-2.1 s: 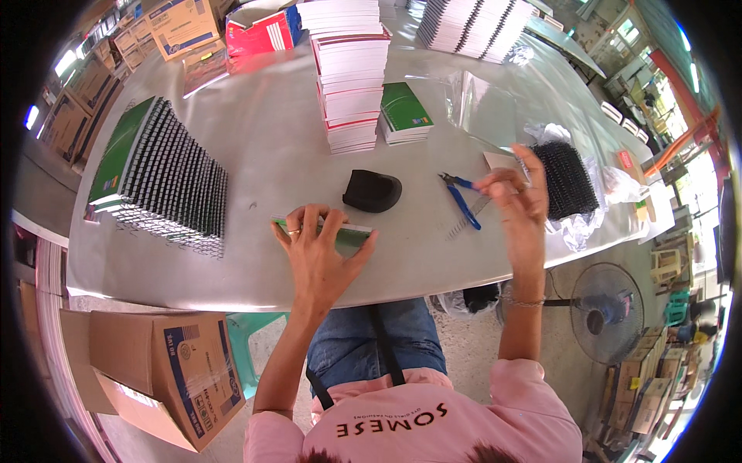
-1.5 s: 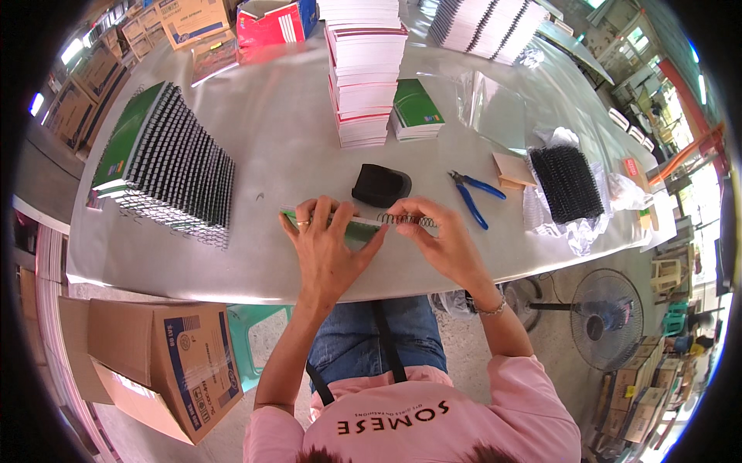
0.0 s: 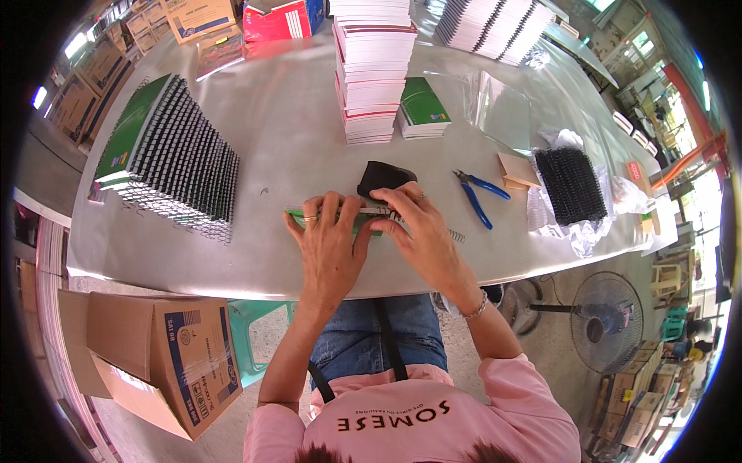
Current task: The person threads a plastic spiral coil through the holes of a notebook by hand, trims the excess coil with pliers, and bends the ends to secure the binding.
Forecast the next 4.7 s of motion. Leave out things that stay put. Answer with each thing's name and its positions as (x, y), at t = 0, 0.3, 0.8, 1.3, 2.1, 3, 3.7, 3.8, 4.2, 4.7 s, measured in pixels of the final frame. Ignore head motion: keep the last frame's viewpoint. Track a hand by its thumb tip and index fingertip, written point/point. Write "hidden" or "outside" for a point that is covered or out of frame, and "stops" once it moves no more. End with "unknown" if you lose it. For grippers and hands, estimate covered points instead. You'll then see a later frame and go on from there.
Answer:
green notebook: (339, 220) (339, 221) (337, 221) (336, 221) (336, 232) (330, 233) (337, 239) stops
black spiral coil: (415, 221) (418, 220) (417, 215) (405, 227) (403, 239) (420, 266) (411, 264) (418, 262) (400, 261) (421, 261)
black rounded rubber pad: (386, 179) (386, 179) (386, 179) (386, 179) (380, 179) (391, 227) (397, 234) (397, 234) (395, 229) (409, 209)
left hand: (362, 224)/(359, 206) (361, 224)/(359, 205) (365, 220)/(361, 205) (363, 224)/(355, 198) (354, 243)/(302, 201) (360, 248)/(299, 191) (362, 249)/(314, 213) (362, 247)/(314, 211) (364, 252)/(317, 212) (366, 252)/(313, 199)
right hand: (380, 218)/(383, 198) (382, 222)/(374, 194) (381, 218)/(382, 200) (377, 222)/(378, 205) (368, 198)/(380, 158) (398, 265)/(380, 232) (411, 260)/(390, 240) (400, 262)/(386, 239) (397, 260)/(388, 237) (415, 245)/(403, 209)

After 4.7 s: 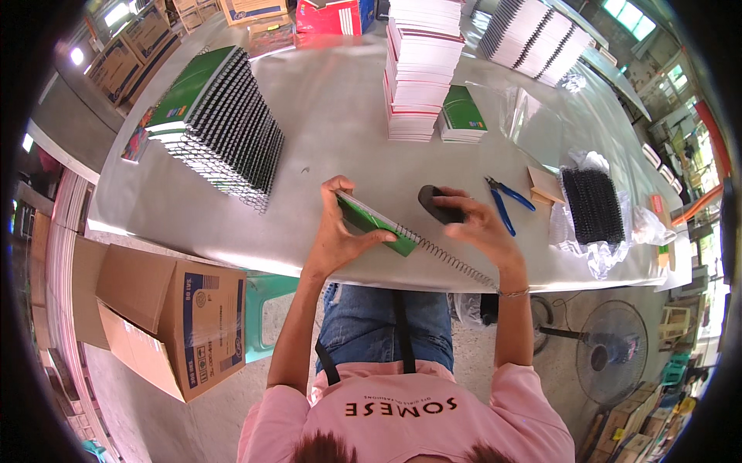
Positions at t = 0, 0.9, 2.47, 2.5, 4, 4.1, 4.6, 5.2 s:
green notebook: (374, 225) (376, 226) (382, 218) (385, 220) (388, 222) (387, 223) (391, 228) (389, 237)
black spiral coil: (446, 256) (432, 258) (430, 214) (431, 215) hidden hidden hidden (420, 265)
black rounded rubber pad: (442, 205) (418, 212) hidden hidden (415, 205) (423, 203) (410, 208) (422, 238)
left hand: (395, 240)/(353, 183) (388, 242)/(353, 174) (383, 213)/(353, 196) (383, 214)/(353, 195) (405, 226)/(383, 211) (404, 228)/(381, 212) (403, 235)/(377, 215) (395, 248)/(374, 219)
right hand: (443, 239)/(435, 205) (412, 235)/(415, 213) (376, 194)/(375, 204) (375, 193)/(377, 206) (418, 209)/(416, 205) (432, 201)/(430, 205) (416, 209)/(423, 211) (436, 253)/(413, 217)

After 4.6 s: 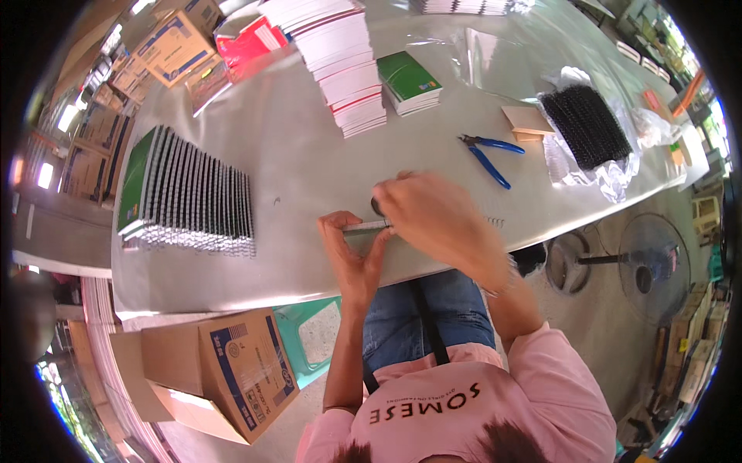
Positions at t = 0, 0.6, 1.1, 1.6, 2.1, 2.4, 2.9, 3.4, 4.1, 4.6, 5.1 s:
green notebook: (377, 227) (379, 236) (380, 235) (369, 230) (361, 230) (390, 233) (382, 211) (387, 210) (387, 212) (232, 186) (108, 200)
black spiral coil: hidden (419, 252) (433, 244) (411, 244) (397, 244) (398, 226) (384, 195) (387, 196) (384, 199) (223, 150) (130, 158)
black rounded rubber pad: (381, 205) (403, 231) (431, 222) (407, 236) (389, 230) (396, 178) (407, 176) stops
blue-handled cutting pliers: (487, 153) (487, 153) (487, 153) (487, 153) (487, 153) (487, 153) (493, 147) (382, 250) (373, 257) (476, 159) (490, 148)
left hand: (391, 228)/(358, 219) (389, 244)/(357, 223) (392, 241)/(348, 208) (385, 241)/(348, 199) (383, 246)/(352, 201) (384, 232)/(354, 199) (358, 217)/(351, 205) (357, 227)/(355, 210) (349, 241)/(352, 213) (207, 210)/(178, 192) (110, 114)/(138, 87)
right hand: (389, 203)/(398, 201) (422, 242)/(391, 210) (448, 234)/(408, 209) (409, 253)/(386, 214) (391, 248)/(371, 210) (393, 193)/(391, 153) (484, 167)/(495, 137) (385, 271)/(381, 226) (372, 284)/(371, 245) (469, 170)/(470, 153) (482, 135)/(479, 121)

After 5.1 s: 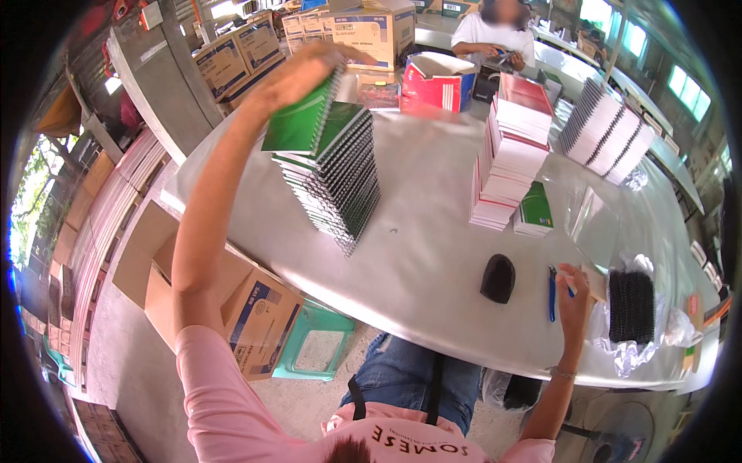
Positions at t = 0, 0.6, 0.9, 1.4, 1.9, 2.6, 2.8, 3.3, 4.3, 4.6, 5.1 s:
green notebook: (299, 119) (319, 126) (319, 126) (319, 126) (319, 126) hidden hidden hidden hidden hidden hidden
black spiral coil: (328, 106) (348, 137) (348, 137) (348, 137) (348, 137) hidden hidden hidden hidden hidden hidden
green notebook: (536, 206) (536, 206) (536, 206) (536, 206) (536, 206) (536, 206) (536, 204) (528, 255) (440, 285) stops
left hand: (338, 59)/(367, 61) (341, 83)/(363, 85) (290, 112)/(310, 117) (280, 114)/(310, 124) (255, 133)/(284, 114) (215, 262)/(216, 228) (311, 265)/(323, 237) (517, 253)/(516, 232) (474, 302)/(456, 277) (473, 298)/(455, 279) (470, 297)/(457, 282)
right hand: (559, 277)/(562, 266) (452, 184)/(447, 181) (402, 89)/(382, 104) (371, 88)/(372, 126) (384, 91)/(360, 111) (565, 193)/(568, 191) (547, 212)/(551, 216) (560, 288)/(564, 281) (643, 322)/(648, 321) (643, 319)/(648, 317) (645, 318)/(651, 313)

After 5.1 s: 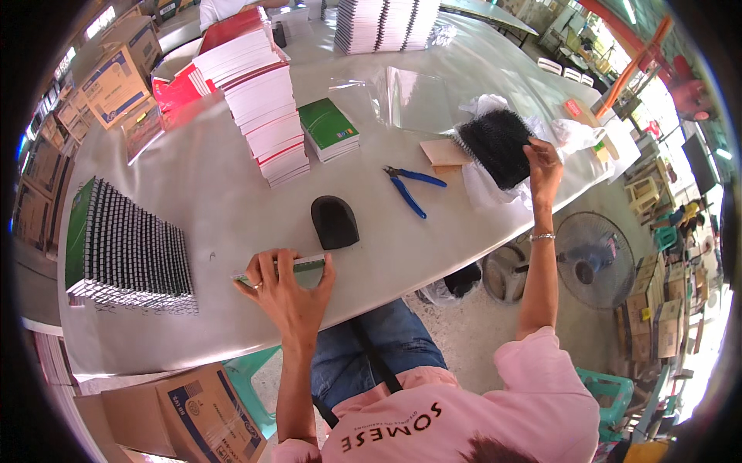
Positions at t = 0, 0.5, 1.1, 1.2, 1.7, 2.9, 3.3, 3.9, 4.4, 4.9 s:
black spiral coil: hidden hidden hidden hidden hidden (366, 239) (349, 246) (343, 230) (360, 232) (360, 230)
left hand: (322, 260)/(296, 259) (320, 259)/(293, 256) (322, 261)/(296, 258) (322, 261)/(296, 259) (322, 263)/(296, 261) (319, 265)/(297, 256) (318, 261)/(298, 253) (311, 257)/(296, 249) (313, 255)/(296, 248) (303, 254)/(295, 244)
right hand: (528, 148)/(532, 141) (536, 144)/(538, 137) (515, 157)/(510, 145) (519, 159)/(515, 146) (529, 153)/(533, 146) (351, 247)/(344, 237) (344, 249)/(335, 241) (338, 243)/(342, 226) (335, 246)/(333, 236) (329, 240)/(334, 234)

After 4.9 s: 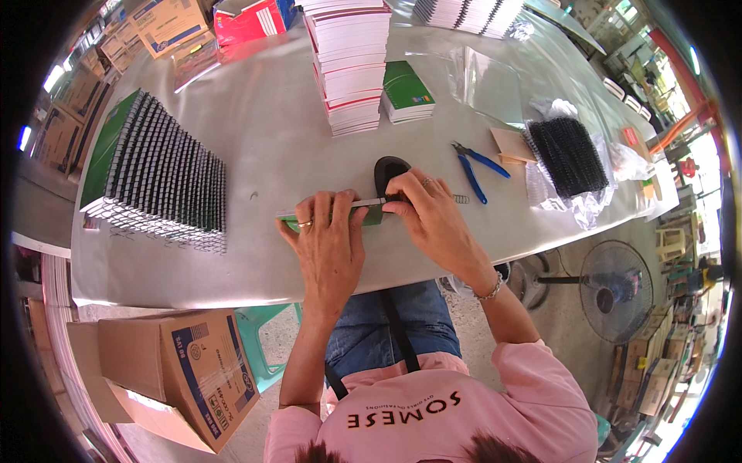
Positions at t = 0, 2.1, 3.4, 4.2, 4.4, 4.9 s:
black rounded rubber pad: (391, 176) (415, 188) (395, 225) (408, 238) (383, 241) (397, 214)
green notebook: (332, 214) (340, 222) (334, 223) (334, 231) (323, 233) (339, 234)
black spiral coil: (425, 199) (422, 246) (412, 270) (435, 255) (426, 256) (407, 259)
left hand: (358, 212)/(352, 199) (368, 237)/(303, 180) (366, 242)/(305, 184) (361, 244)/(311, 210) (350, 242)/(304, 213) (362, 243)/(312, 209)
right hand: (391, 203)/(398, 197) (421, 222)/(402, 190) (410, 252)/(399, 232) (422, 267)/(390, 236) (398, 268)/(370, 236) (403, 246)/(385, 219)

